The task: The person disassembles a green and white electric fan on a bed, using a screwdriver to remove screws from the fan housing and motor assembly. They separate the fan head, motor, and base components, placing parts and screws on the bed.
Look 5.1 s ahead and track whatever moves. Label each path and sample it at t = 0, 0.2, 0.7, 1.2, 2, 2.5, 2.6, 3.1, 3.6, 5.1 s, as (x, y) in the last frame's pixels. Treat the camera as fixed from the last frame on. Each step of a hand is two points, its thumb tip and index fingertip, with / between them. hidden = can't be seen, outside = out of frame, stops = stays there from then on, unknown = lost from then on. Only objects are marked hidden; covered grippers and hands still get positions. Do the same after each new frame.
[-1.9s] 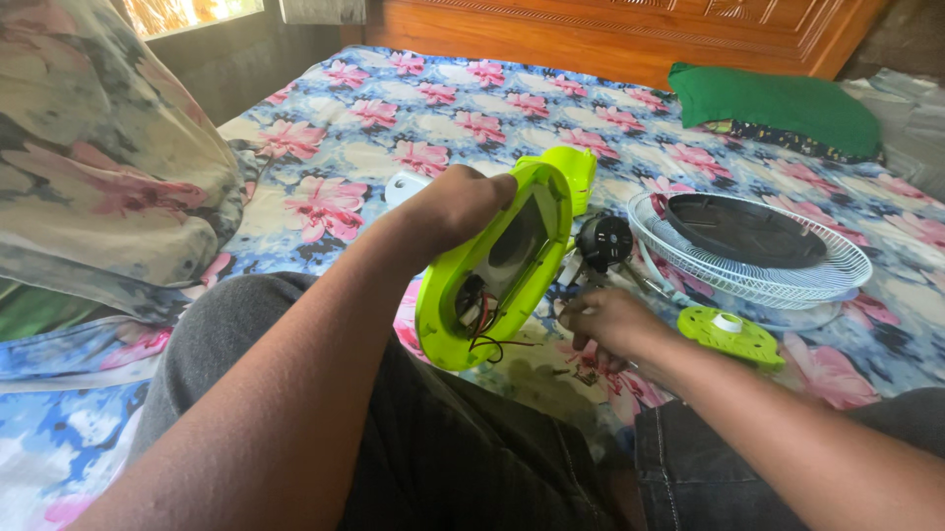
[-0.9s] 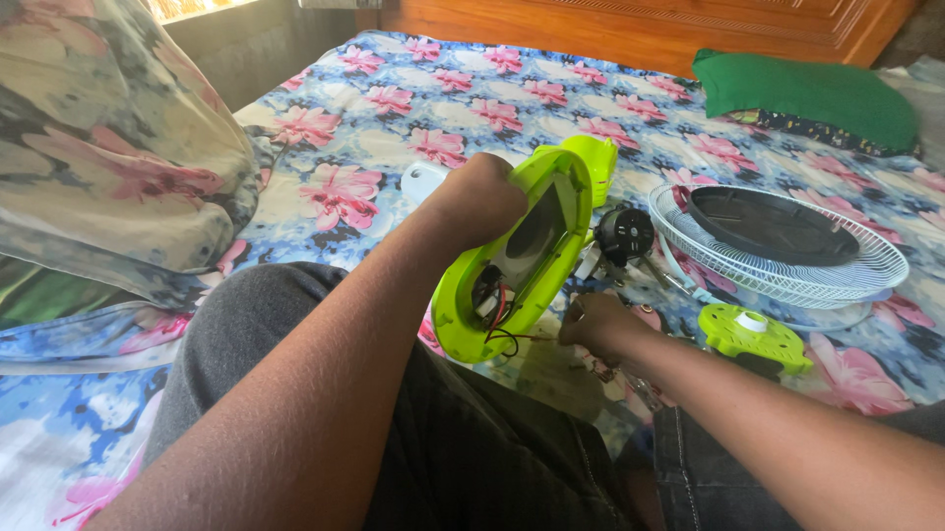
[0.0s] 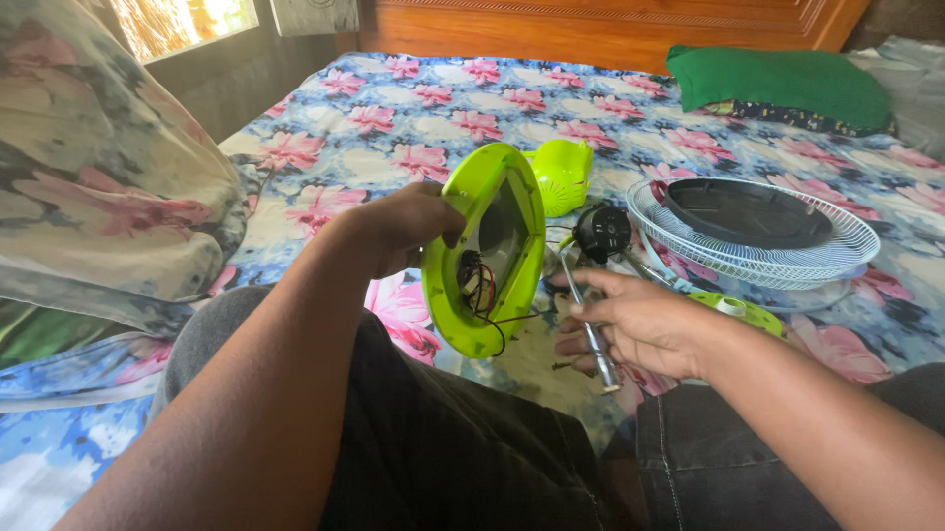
green oval fan base: (486, 251) (490, 249) (505, 251) (505, 252) (508, 250) (509, 252) (512, 252) (514, 251) (517, 253) (485, 247)
slim screwdriver: (588, 324) (568, 304) (559, 281) (549, 276) (569, 290) (555, 261) (557, 263) (569, 273) (583, 293) (617, 349)
left hand: (464, 225)/(471, 218) (464, 238)/(474, 221) (478, 257)/(497, 236) (473, 260)/(493, 243) (476, 257)/(489, 248) (483, 258)/(498, 245) (483, 255)/(496, 244) (490, 263)/(507, 246) (507, 266)/(521, 245) (441, 249)/(443, 234)
right hand: (578, 305)/(564, 290) (551, 294)/(546, 284) (559, 285)/(535, 270) (567, 267)/(534, 274) (555, 278)/(550, 289) (556, 277)/(567, 274) (542, 275)/(561, 270) (557, 258)/(560, 285) (529, 252)/(537, 266) (571, 307)/(570, 327)

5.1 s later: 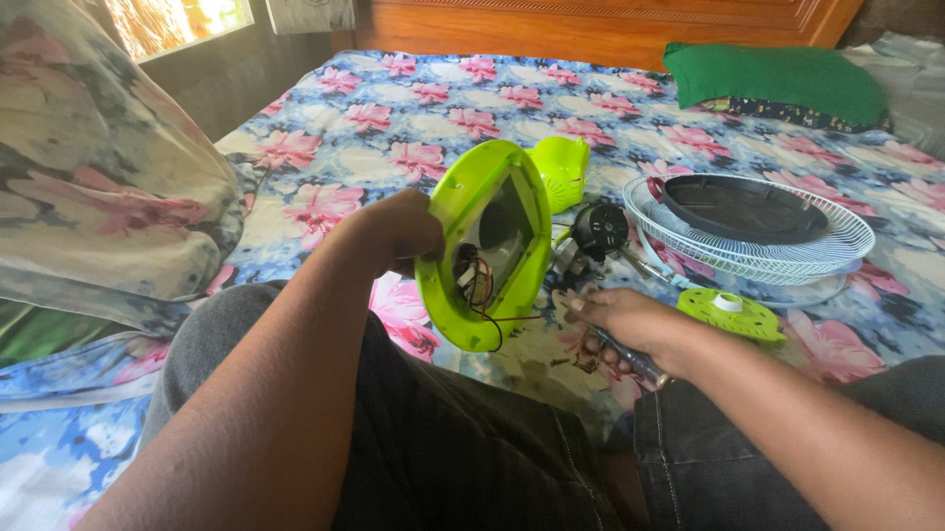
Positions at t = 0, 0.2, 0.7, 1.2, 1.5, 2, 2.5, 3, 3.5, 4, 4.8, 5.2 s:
slim screwdriver: (616, 347) (614, 348) (540, 310) (526, 314) (535, 312) (529, 312) (529, 314) (525, 308) (527, 314) (535, 316) (560, 334) (565, 337)
left hand: (440, 248)/(441, 233) (430, 254)/(427, 248) (429, 255)/(432, 247) (429, 255)/(436, 252) (430, 251)/(444, 239) (437, 256)/(445, 250) (437, 257)/(452, 245) (439, 257)/(463, 238) (445, 258)/(471, 240) (443, 257)/(462, 240) (445, 258)/(466, 240) (449, 257)/(469, 238)
right hand: (570, 305)/(569, 324) (570, 321)/(561, 334) (556, 323)/(543, 310) (546, 326)/(532, 317) (541, 310)/(515, 319) (545, 327)/(527, 318) (537, 312)/(516, 322) (539, 324)/(538, 320) (540, 309)/(514, 317) (538, 334)/(530, 320) (536, 311)/(507, 325) (543, 316)/(536, 340)

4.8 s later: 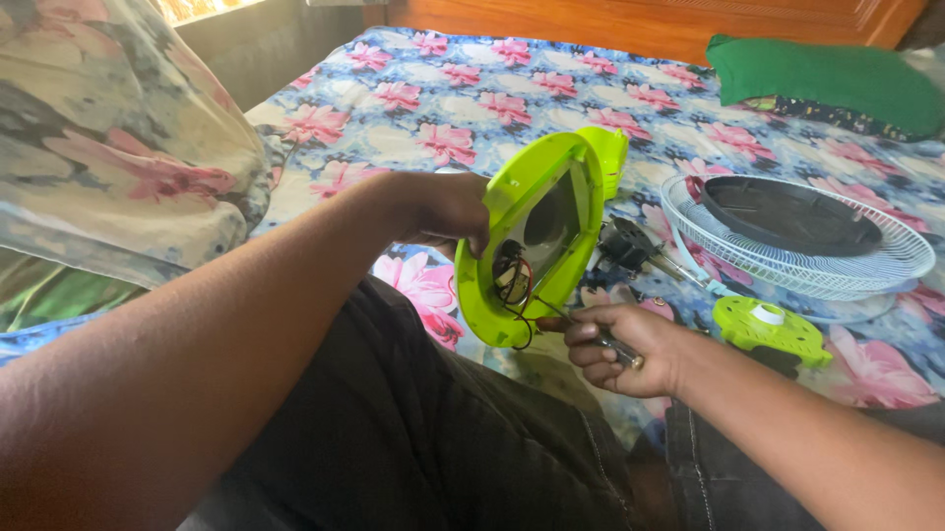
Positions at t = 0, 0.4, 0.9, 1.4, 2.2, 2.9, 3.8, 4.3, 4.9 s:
slim screwdriver: (595, 336) (598, 340) (600, 342) (604, 331) (586, 320) (570, 311) (551, 299) (643, 284) (648, 235)
left hand: (483, 249)/(505, 232) (488, 249)/(508, 231) (495, 253)/(511, 234) (498, 254)/(513, 237) (478, 235)/(484, 207) (483, 229)/(490, 217) (480, 226)/(487, 217) (516, 199)/(511, 205) (532, 202)/(528, 212)
right hand: (571, 311)/(540, 323) (577, 317)/(567, 340) (571, 321)/(575, 346) (566, 319)/(576, 324) (583, 347)/(570, 335) (571, 332)/(577, 328) (546, 325)/(552, 319) (629, 270)/(621, 244) (658, 231)/(642, 235)

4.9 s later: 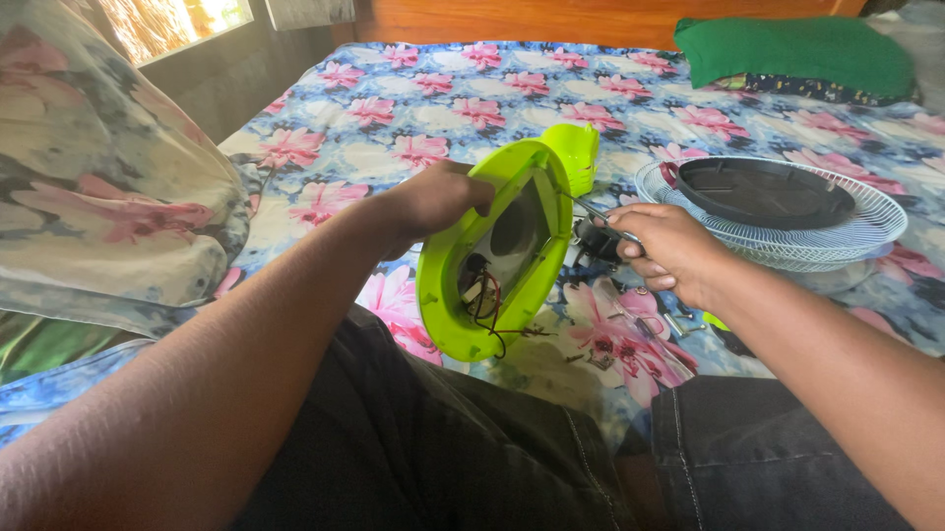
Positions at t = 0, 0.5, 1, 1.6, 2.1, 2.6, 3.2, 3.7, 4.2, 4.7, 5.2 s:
green oval fan base: (495, 251) (494, 256) (498, 255) (503, 256) (508, 260) (508, 262) (499, 253) (469, 251) stops
slim screwdriver: (608, 226) (612, 221) (627, 230) (632, 243) (636, 248) (630, 278) (624, 359) (604, 326) (589, 301) (568, 283) (576, 288)
left hand: (486, 205)/(485, 215) (483, 211)/(483, 216) (499, 208)/(491, 220) (505, 213)/(499, 224) (521, 220)/(509, 216) (514, 229)/(518, 223) (497, 206)/(494, 200) (455, 196)/(457, 190) (462, 198)/(463, 195) (461, 206)/(456, 204) (467, 204)/(470, 196)
right hand: (617, 221)/(603, 226) (619, 206)/(583, 228) (618, 214)/(607, 238) (597, 241)/(621, 247) (599, 209)/(599, 229) (584, 225)/(583, 241) (552, 325)/(559, 336) (574, 294)/(574, 302) (569, 285)/(561, 286) (568, 281)/(560, 283) (574, 281)/(560, 292)

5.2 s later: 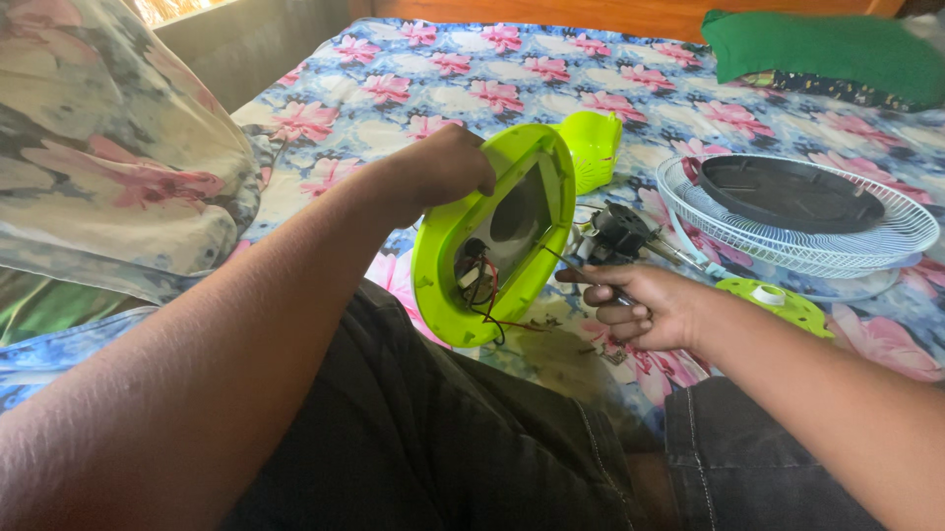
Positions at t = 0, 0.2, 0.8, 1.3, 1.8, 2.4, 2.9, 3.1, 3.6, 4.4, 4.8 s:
green oval fan base: (495, 236) (494, 235) (495, 236) (495, 236) (490, 234) (462, 234) (462, 234) (462, 234) (465, 231) (489, 233) (494, 234)
slim screwdriver: (594, 280) (579, 269) (572, 267) (579, 275) (596, 283) (663, 167) (646, 181) (624, 236) (599, 280) (587, 274) (583, 274)
left hand: (490, 187)/(492, 180) (491, 187)/(493, 179) (491, 189)/(494, 177) (491, 191)/(494, 181) (484, 184)/(482, 177) (565, 160)/(552, 203) (595, 206)/(580, 228) (630, 235)/(589, 238) (462, 102)/(479, 149) (510, 139)/(517, 165) (513, 143)/(519, 167)
right hand: (592, 273)/(576, 283) (585, 277)/(581, 283) (585, 274)/(584, 283) (583, 271)/(566, 282) (573, 267)/(561, 282) (671, 148)/(668, 150) (664, 164)/(654, 165) (653, 183)/(635, 204) (579, 272)/(570, 268) (584, 263)/(557, 275) (588, 264)/(562, 275)

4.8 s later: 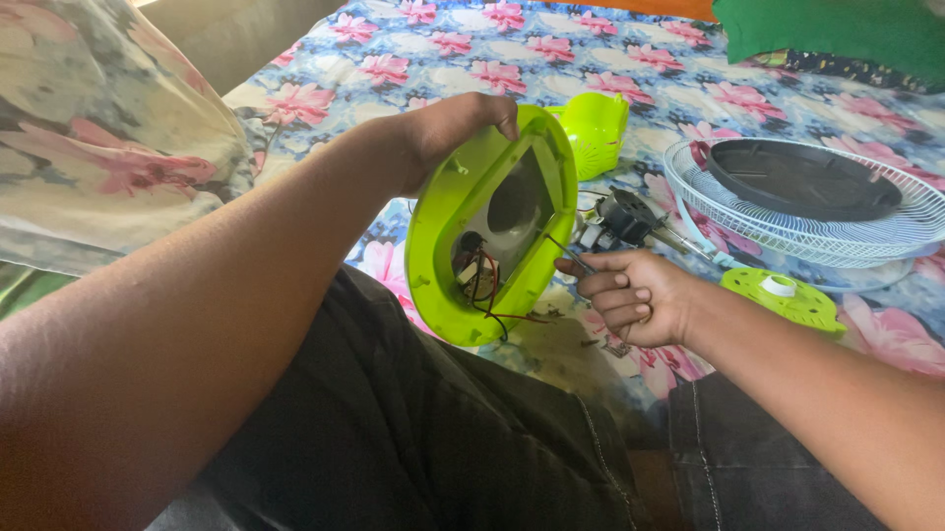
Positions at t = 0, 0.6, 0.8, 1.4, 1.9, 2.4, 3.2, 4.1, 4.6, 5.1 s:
slim screwdriver: (585, 268) (580, 259) (578, 255) (593, 266) (577, 257) (580, 262) (584, 261) (624, 296) (622, 307) (622, 308)
left hand: (512, 131)/(519, 156) (511, 149)/(521, 163) (510, 148)/(522, 164) (526, 147)/(529, 171) (525, 147)/(531, 168) (534, 153)/(544, 172) (536, 154)/(546, 173) (544, 154)/(551, 175) stops
right hand: (591, 258)/(563, 269) (584, 259)/(568, 273) (588, 261)/(573, 278) (592, 255)/(563, 264) (587, 261)/(577, 253) (584, 268)/(568, 274) (588, 273)/(588, 265) (596, 269)/(588, 289) (574, 278)/(589, 282) (567, 260)/(567, 266)

